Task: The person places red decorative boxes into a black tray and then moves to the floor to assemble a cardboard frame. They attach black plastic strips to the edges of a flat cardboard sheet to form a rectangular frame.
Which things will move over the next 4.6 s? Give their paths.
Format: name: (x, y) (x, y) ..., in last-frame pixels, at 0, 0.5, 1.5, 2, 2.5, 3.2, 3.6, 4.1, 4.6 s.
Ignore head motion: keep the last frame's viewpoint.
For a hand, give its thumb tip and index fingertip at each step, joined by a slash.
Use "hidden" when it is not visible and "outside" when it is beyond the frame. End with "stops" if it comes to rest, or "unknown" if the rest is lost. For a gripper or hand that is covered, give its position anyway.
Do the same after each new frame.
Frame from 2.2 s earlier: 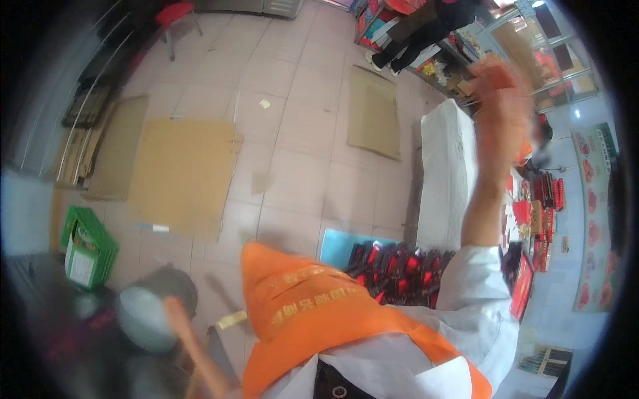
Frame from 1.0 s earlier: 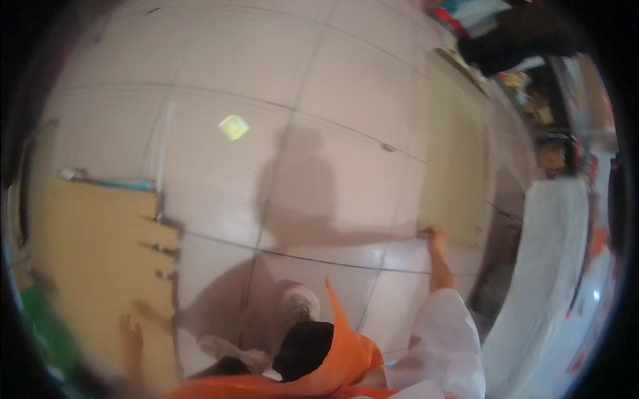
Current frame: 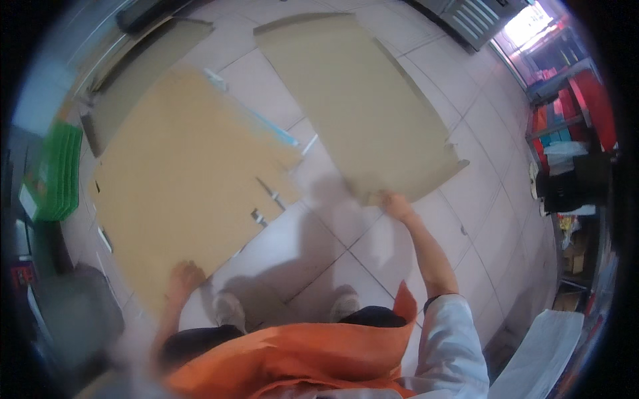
olive-brown cardboard sheet: (359, 105) (352, 103) (310, 104) stops
black and tan cardboard box blank: (190, 180) (192, 188) (179, 184) (204, 202) (215, 195) (213, 196) (211, 196) (215, 193) (211, 208)
left hand: (193, 276)/(189, 266) (155, 279)/(143, 278) (128, 274)/(129, 268) (139, 294)/(136, 285) (145, 280)/(150, 280) (156, 263)/(144, 255) (159, 262)/(144, 257) (159, 258)/(151, 243) (173, 305)/(176, 290)
right hand: (384, 197)/(384, 195) (408, 212)/(402, 204) (312, 139)/(318, 132) (285, 130)/(291, 125) (305, 148)/(314, 142) (273, 171)/(272, 153) (268, 176)/(278, 165) (270, 161)/(267, 141) (300, 184)/(284, 181)

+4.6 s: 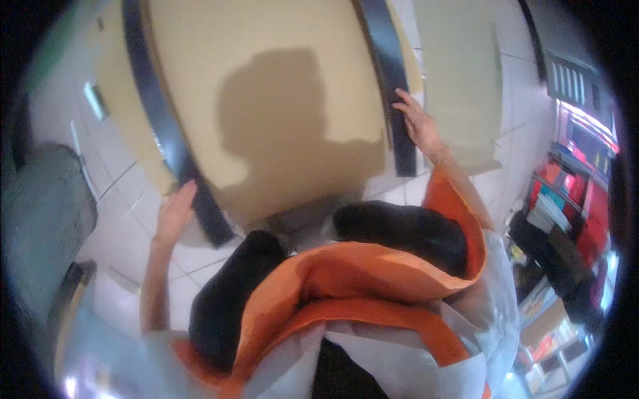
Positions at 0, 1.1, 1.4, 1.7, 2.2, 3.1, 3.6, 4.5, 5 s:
black and tan cardboard box blank: (270, 85) (263, 59) (253, 56) (259, 58) (261, 56) (233, 56) (263, 75) (278, 109) (278, 110)
left hand: (183, 206)/(192, 186) (248, 154)/(264, 137) (277, 145)/(312, 139) (283, 139)/(318, 132) (280, 141)/(317, 138) (253, 168)/(244, 149) (238, 207)/(227, 186) (172, 47)/(176, 54) (177, 51)/(166, 63)
right hand: (408, 116)/(397, 105) (353, 132)/(343, 124) (345, 132)/(337, 125) (356, 129)/(354, 115) (374, 148)/(366, 146) (340, 122)/(333, 109) (369, 153)/(359, 144) outside/(349, 6) (331, 11)/(336, 10)

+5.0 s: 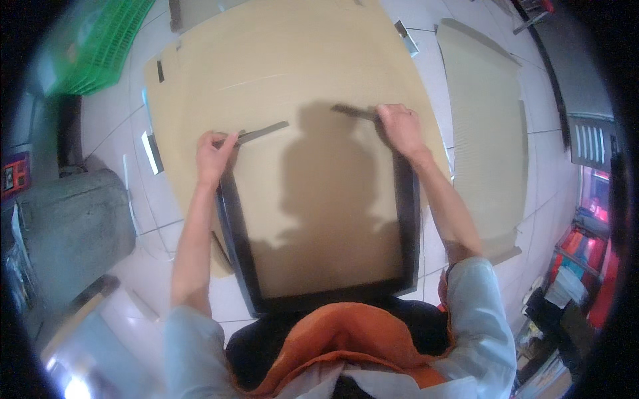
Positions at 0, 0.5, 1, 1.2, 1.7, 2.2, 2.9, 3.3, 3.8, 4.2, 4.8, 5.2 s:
black and tan cardboard box blank: (319, 209) (318, 215) (319, 218) (320, 220) (317, 215) (323, 210) (341, 206) (338, 220) (323, 234) (321, 232) (313, 226) (316, 227)
left hand: (233, 135)/(222, 142) (236, 132)/(216, 133) (236, 133)/(215, 133) (222, 126)/(220, 131) (224, 129)/(214, 129) (228, 130)/(216, 126) (219, 143)/(214, 134) (212, 144)/(200, 135) (222, 179)/(222, 160) (238, 176)/(242, 137) (259, 162)/(256, 131) (273, 146)/(278, 121)
right hand: (374, 115)/(378, 111) (380, 109)/(405, 96) (380, 112)/(407, 92) (381, 111)/(408, 93) (382, 110)/(408, 94) (384, 104)/(398, 95) (387, 117)/(393, 109) (389, 125)/(394, 115) (396, 152)/(396, 130) (386, 142)/(373, 112) (377, 133)/(377, 111) (379, 139)/(373, 114)

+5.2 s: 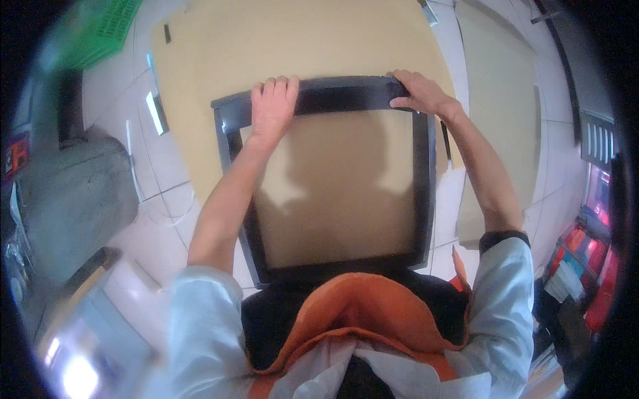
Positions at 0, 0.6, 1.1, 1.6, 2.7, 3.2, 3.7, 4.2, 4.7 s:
black and tan cardboard box blank: (332, 185) (332, 176) (327, 180) (326, 181) (511, 172) (504, 170) stops
black and tan cardboard box blank: (305, 58) (305, 58) (305, 58) (305, 58) (307, 95) (314, 90) (310, 86) (320, 105) (318, 102)
left hand: (287, 104)/(295, 78) (263, 100)/(265, 91) (229, 106)/(234, 97) (226, 118)/(207, 97) (227, 179)/(201, 170) (209, 174)/(202, 171) (196, 172)/(190, 172) (181, 189)/(181, 184) (213, 186)/(205, 179)
right hand: (397, 103)/(392, 78) (400, 91)/(402, 81) (406, 86)/(402, 79) (410, 113)/(430, 90) (494, 226)/(487, 224) (444, 104)/(453, 98) (440, 120)/(445, 113) (474, 138)/(476, 136) (453, 153)/(455, 136)

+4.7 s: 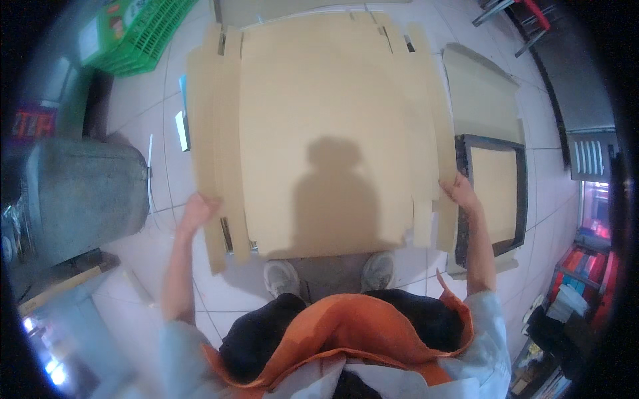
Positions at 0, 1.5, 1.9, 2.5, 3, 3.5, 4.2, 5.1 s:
black and tan cardboard box blank: (321, 140) (323, 161) (331, 166) (326, 148) (329, 153) (328, 151) (329, 148) (316, 148)
left hand: (223, 205)/(216, 200) (234, 253)/(246, 236) (247, 240)/(245, 228) (280, 223)/(281, 217) (326, 227)/(352, 220) (341, 225)/(368, 220) (338, 223)/(359, 219) (297, 242)/(295, 226)
right hand: (440, 183)/(442, 169) (417, 192)/(422, 171) (436, 232)/(421, 218) (406, 207)/(399, 199) (388, 218)/(386, 213) (390, 221)/(394, 212) (402, 238)/(395, 225) (396, 208)/(392, 196)

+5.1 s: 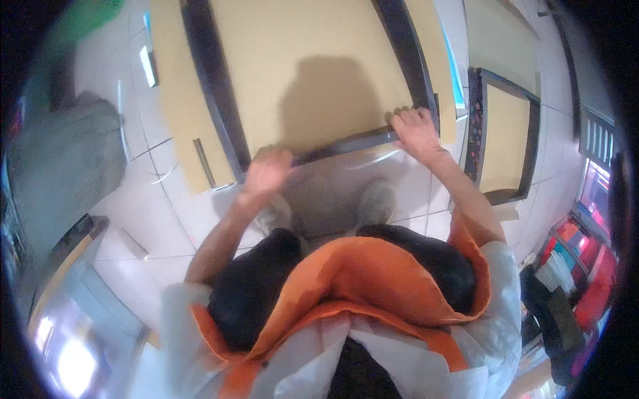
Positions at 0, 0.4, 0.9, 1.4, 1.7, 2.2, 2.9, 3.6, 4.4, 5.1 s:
black and tan cardboard box blank: (308, 65) (316, 75) (327, 105) (328, 121) stops
left hand: (288, 171)/(285, 153) (261, 193)/(254, 173) (224, 40)/(205, 35) (232, 40)/(230, 45) (233, 35)/(232, 43) (242, 43)/(232, 47) (244, 42)/(225, 48) (241, 41)/(216, 40) (234, 42)/(215, 43) (234, 42)/(218, 36)
right hand: (401, 136)/(398, 122) (404, 171)/(405, 152) (419, 30)/(438, 21) (407, 31)/(405, 24) (403, 42)/(398, 22) (399, 34)/(405, 40) (398, 38)/(412, 32) (399, 37)/(425, 25) (413, 42)/(424, 34) (416, 44)/(422, 42)

